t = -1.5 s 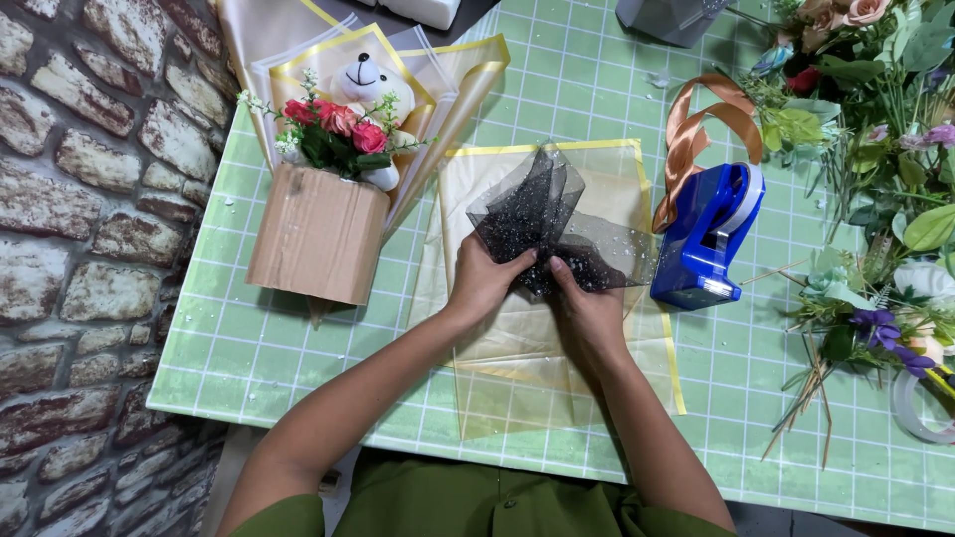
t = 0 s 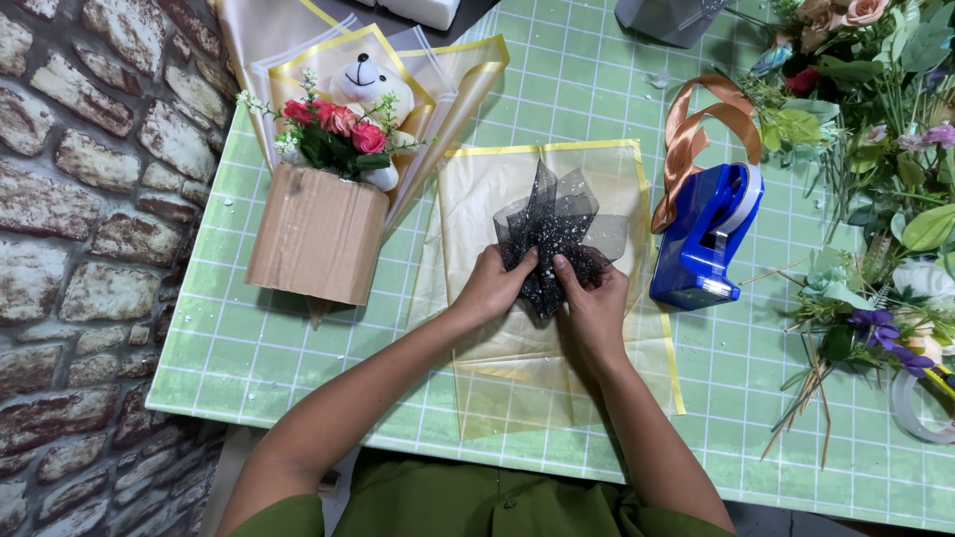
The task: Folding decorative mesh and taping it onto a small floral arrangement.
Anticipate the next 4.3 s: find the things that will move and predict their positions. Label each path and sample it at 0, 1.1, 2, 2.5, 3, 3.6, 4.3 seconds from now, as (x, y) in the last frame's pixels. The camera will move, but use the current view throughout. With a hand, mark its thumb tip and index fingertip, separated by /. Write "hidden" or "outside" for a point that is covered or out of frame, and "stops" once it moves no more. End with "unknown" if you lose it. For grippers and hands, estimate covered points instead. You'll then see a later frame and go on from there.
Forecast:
black glitter mesh: (549, 243) (547, 242) (539, 232) (565, 223) (547, 230) (582, 224) (561, 232)
left hand: (566, 262)/(553, 269) (568, 266)/(544, 274) (569, 257)/(551, 276) (542, 247)/(507, 221) (537, 238)/(511, 223) (544, 242)/(543, 261) (551, 257)/(542, 229)
right hand: (539, 248)/(550, 255) (570, 258)/(596, 260) (553, 262)/(567, 243) (557, 257)/(571, 246) (548, 262)/(553, 252) (573, 254)/(582, 234) (560, 252)/(560, 237)

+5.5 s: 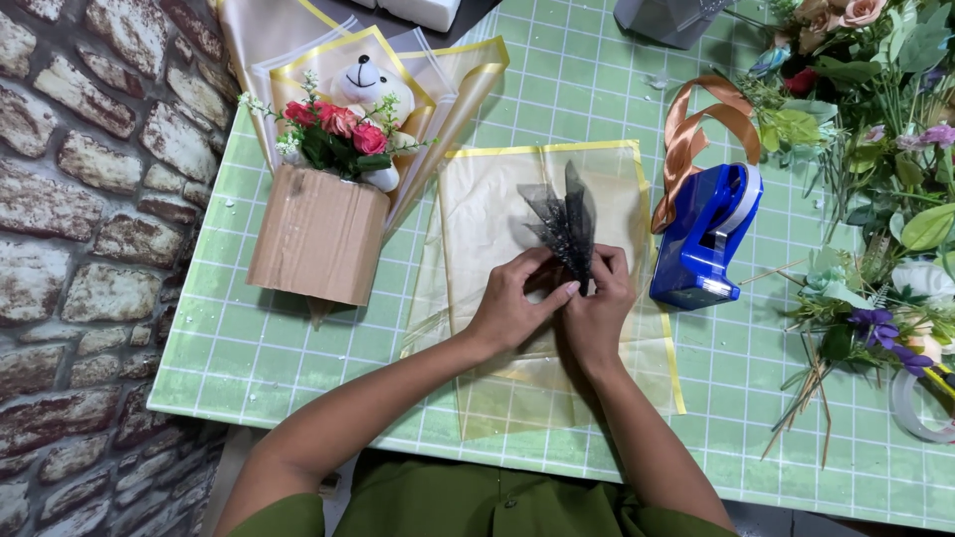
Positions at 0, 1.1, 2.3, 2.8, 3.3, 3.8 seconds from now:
black glitter mesh: (566, 231) (550, 236) (578, 238) (578, 238) (602, 234) (675, 237)
teddy bear bouquet with cardboard base: (337, 169) (337, 169) (337, 169) (357, 168) (451, 165) (549, 225)
left hand: (583, 284)/(571, 257) (547, 246)/(528, 232) (323, 203)/(273, 163) (348, 227)/(324, 243) (434, 238)/(426, 242) (526, 292)/(496, 295)
right hand: (569, 268)/(566, 256) (552, 249)/(551, 262) (553, 241)/(564, 243) (555, 241)/(564, 243) (586, 235)/(604, 237) (646, 243)/(667, 245)

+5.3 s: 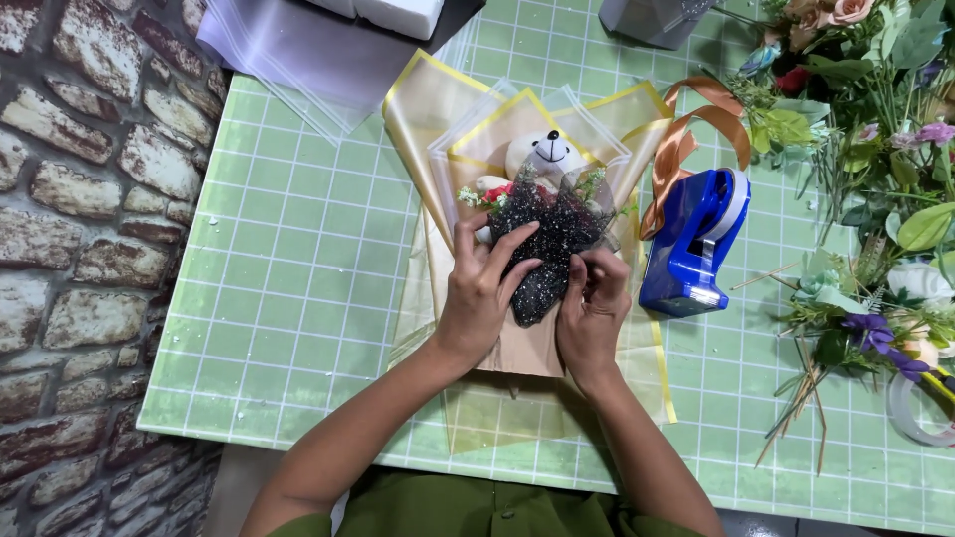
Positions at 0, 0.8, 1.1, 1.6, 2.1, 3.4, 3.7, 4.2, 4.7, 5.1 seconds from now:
left hand: (534, 259)/(535, 226) (537, 253)/(516, 177) (535, 250)/(516, 180) (522, 247)/(551, 222) (535, 279)/(553, 228) (517, 281)/(560, 245) stops
right hand: (581, 260)/(585, 254) (538, 270)/(567, 201) (526, 271)/(568, 202) (524, 277)/(571, 207) (522, 292)/(564, 209) (520, 296)/(567, 212) (519, 297)/(565, 211) (733, 249)/(732, 234) (723, 229)/(692, 242) (750, 231)/(714, 239)

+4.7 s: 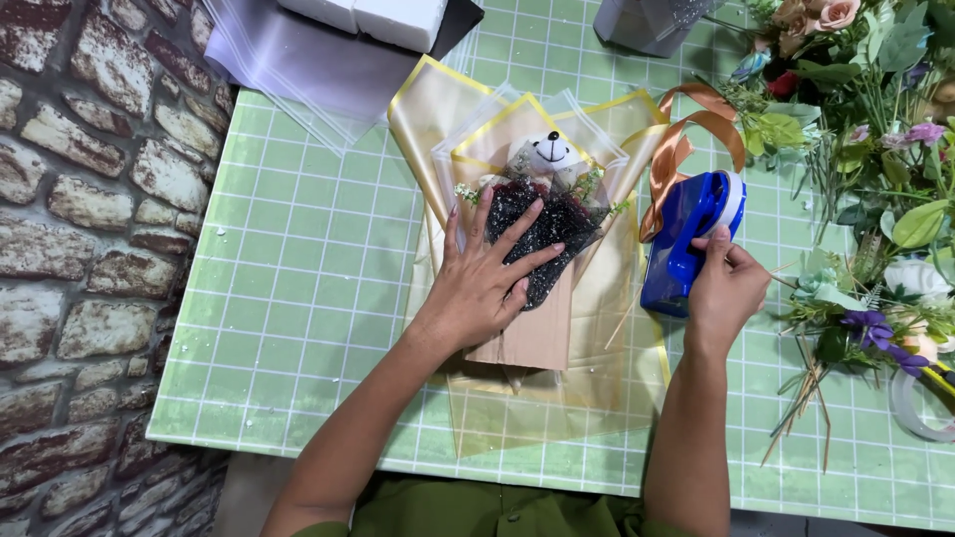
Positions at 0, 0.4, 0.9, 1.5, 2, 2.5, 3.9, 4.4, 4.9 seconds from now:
black glitter mesh: (546, 230) (545, 230) (545, 231) (544, 230) (544, 229) (543, 229) (541, 221) (542, 218) (533, 216)
blue tape dispenser: (691, 242) (691, 243) (678, 246) (669, 247) stops
left hand: (522, 286)/(563, 249) (521, 285)/(563, 248) (527, 282)/(564, 243) (525, 281)/(564, 244) (523, 284)/(563, 247) (524, 285)/(561, 250) (534, 296)/(547, 236) (536, 301)/(541, 206) (510, 251)/(481, 215)
right hand: (723, 229)/(693, 242) (750, 229)/(715, 238) (746, 254)/(708, 293) (748, 271)/(708, 287) (738, 320)/(711, 331) (686, 318)/(671, 326) (514, 266)/(507, 265) (510, 263)/(511, 264) (497, 257)/(495, 252)

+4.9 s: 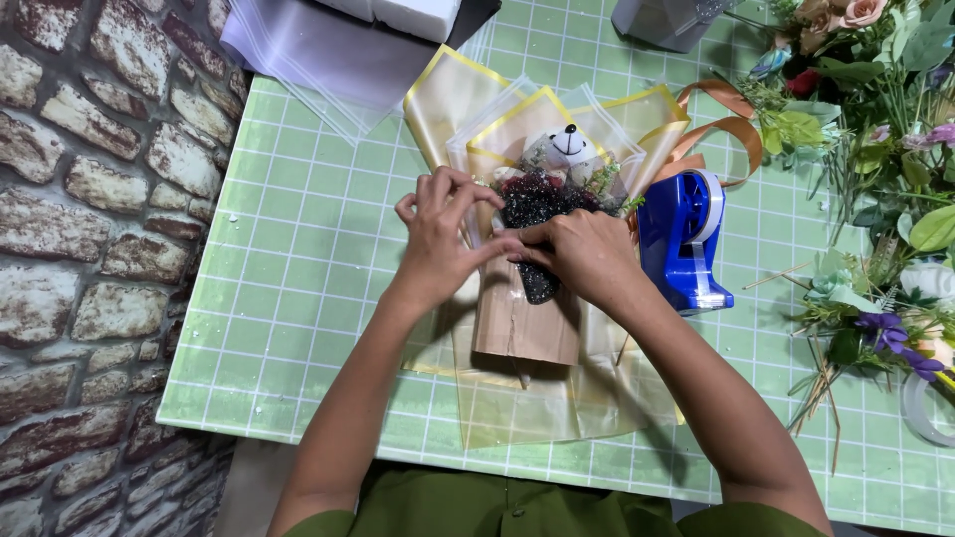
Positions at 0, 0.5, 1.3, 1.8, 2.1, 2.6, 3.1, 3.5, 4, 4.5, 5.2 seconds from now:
black glitter mesh: (549, 209) (549, 208) (537, 204) (556, 205) (555, 208) (554, 208) (558, 209) (563, 216) stops
left hand: (526, 244)/(497, 207) (507, 253)/(494, 256) (492, 235)/(490, 190) (559, 282)/(559, 189) (560, 281)/(556, 188) (555, 283)/(554, 189) (555, 283)/(555, 188) (557, 283)/(558, 190) (557, 282)/(584, 240) stops
right hand: (512, 249)/(509, 245) (512, 252)/(502, 238) (510, 253)/(505, 238) (536, 250)/(532, 249) (544, 256)/(539, 250) (545, 258)/(556, 241) (568, 242)/(582, 252) (569, 271)/(552, 229) (619, 279)/(615, 219) (714, 283)/(712, 282) (750, 318)/(730, 332)

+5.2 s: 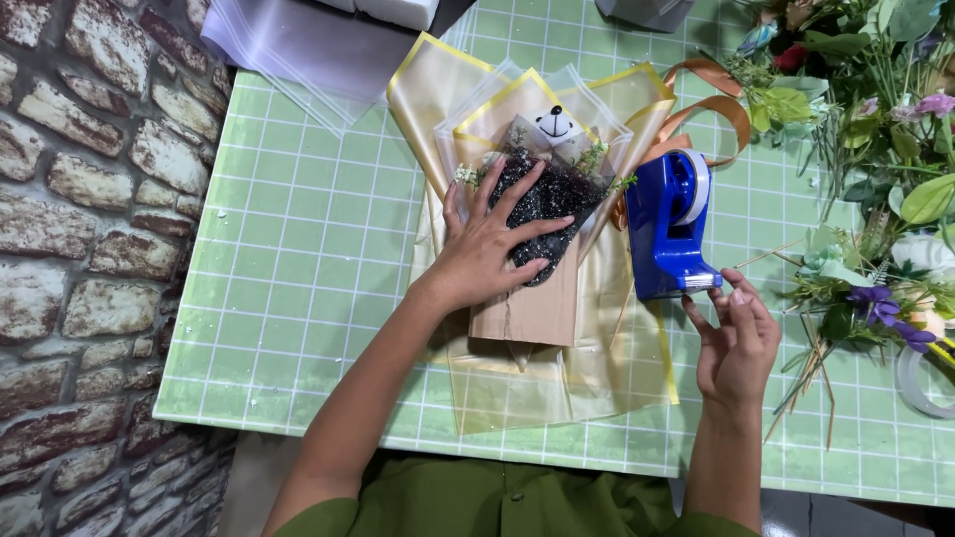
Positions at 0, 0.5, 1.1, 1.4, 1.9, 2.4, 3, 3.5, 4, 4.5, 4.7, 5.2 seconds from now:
right hand: (739, 294)/(720, 309) (700, 308)/(700, 329) (678, 295)/(674, 306) (599, 247)/(597, 266) (588, 240)/(586, 256) (564, 248)/(597, 258) (564, 254)/(592, 263) (601, 241)/(604, 258) (585, 282)/(580, 240) (579, 291)/(584, 246) (576, 291)/(583, 252) (563, 295)/(564, 247)

